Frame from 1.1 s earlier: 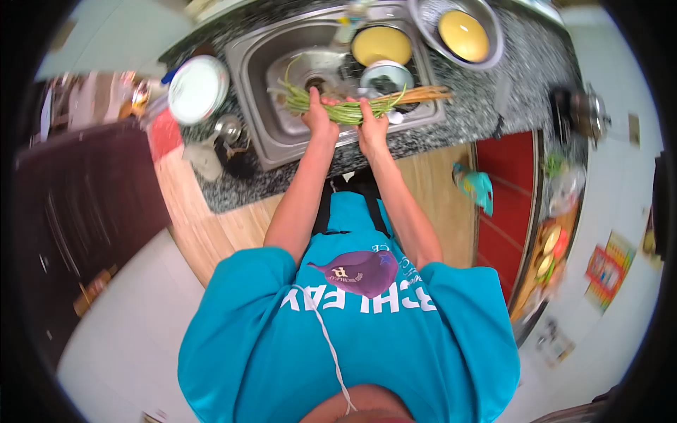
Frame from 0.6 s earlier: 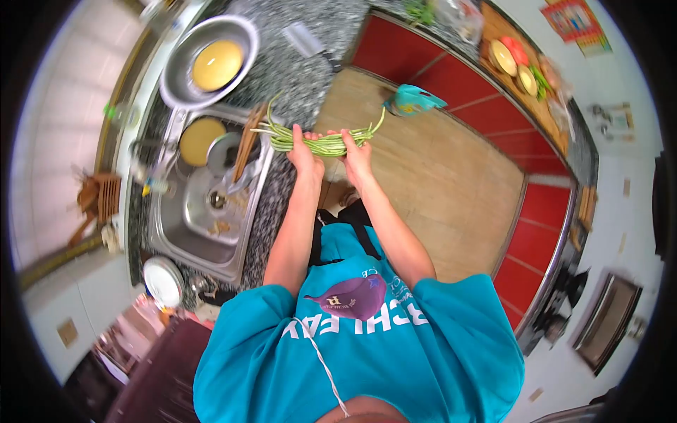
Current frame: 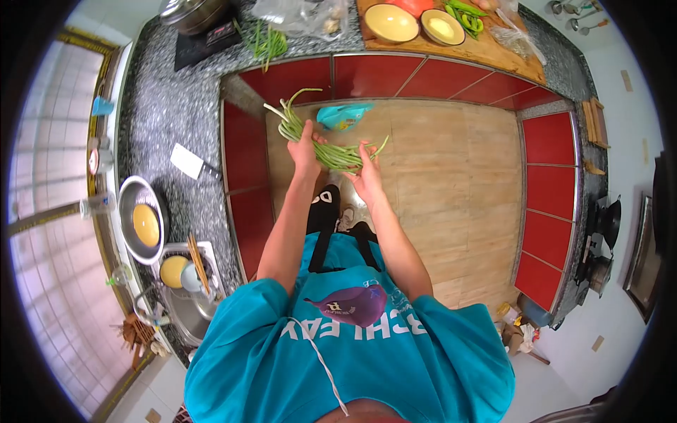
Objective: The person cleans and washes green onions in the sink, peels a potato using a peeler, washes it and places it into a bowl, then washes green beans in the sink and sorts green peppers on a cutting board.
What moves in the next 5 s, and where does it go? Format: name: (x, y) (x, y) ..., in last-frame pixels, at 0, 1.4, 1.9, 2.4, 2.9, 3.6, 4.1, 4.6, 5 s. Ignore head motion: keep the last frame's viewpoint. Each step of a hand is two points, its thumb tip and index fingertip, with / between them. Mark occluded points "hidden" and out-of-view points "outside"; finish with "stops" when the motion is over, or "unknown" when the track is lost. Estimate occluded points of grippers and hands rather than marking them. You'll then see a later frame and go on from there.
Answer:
bunch of long green beans: (326, 151) outside outside outside outside stops
bunch of green peppers: (465, 17) (465, 17) (465, 17) (465, 17) (465, 17) (472, 22) (468, 23) (472, 27) (480, 21)
left hand: (310, 121)/(307, 129) outside outside outside (457, 12)/(439, 5) (466, 27)/(444, 18) (462, 24)/(452, 18) (471, 25)/(457, 28) (482, 20)/(472, 21)
right hand: (363, 145)/(363, 143) (472, 12)/outside outside outside (463, 5)/outside (480, 23)/(481, 14) (474, 28)/(478, 20) (478, 28)/(481, 28) (486, 23)/(487, 26)

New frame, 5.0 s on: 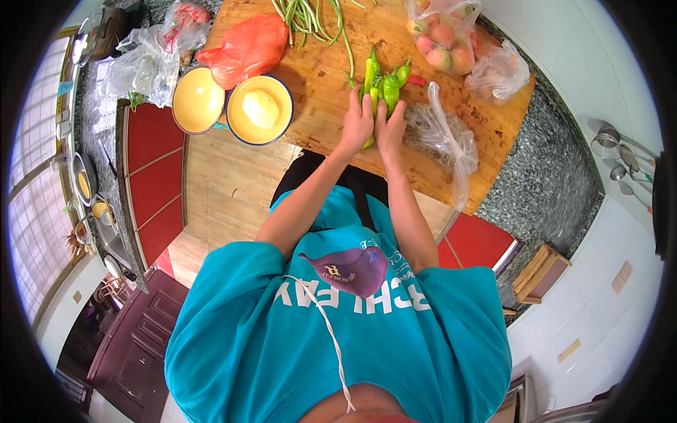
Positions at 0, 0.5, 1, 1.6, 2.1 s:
bunch of green peppers: (381, 91) (407, 97) (285, 61) (189, 77) (195, 82)
left hand: (368, 96)/(360, 88) (395, 101)/(388, 89) (273, 79)/(259, 71) (179, 90)/(178, 85) (183, 98)/(178, 85)
right hand: (381, 102)/(389, 103) (405, 107)/(410, 112) (289, 91)/(308, 79) (192, 87)/(203, 81) (199, 101)/(214, 81)

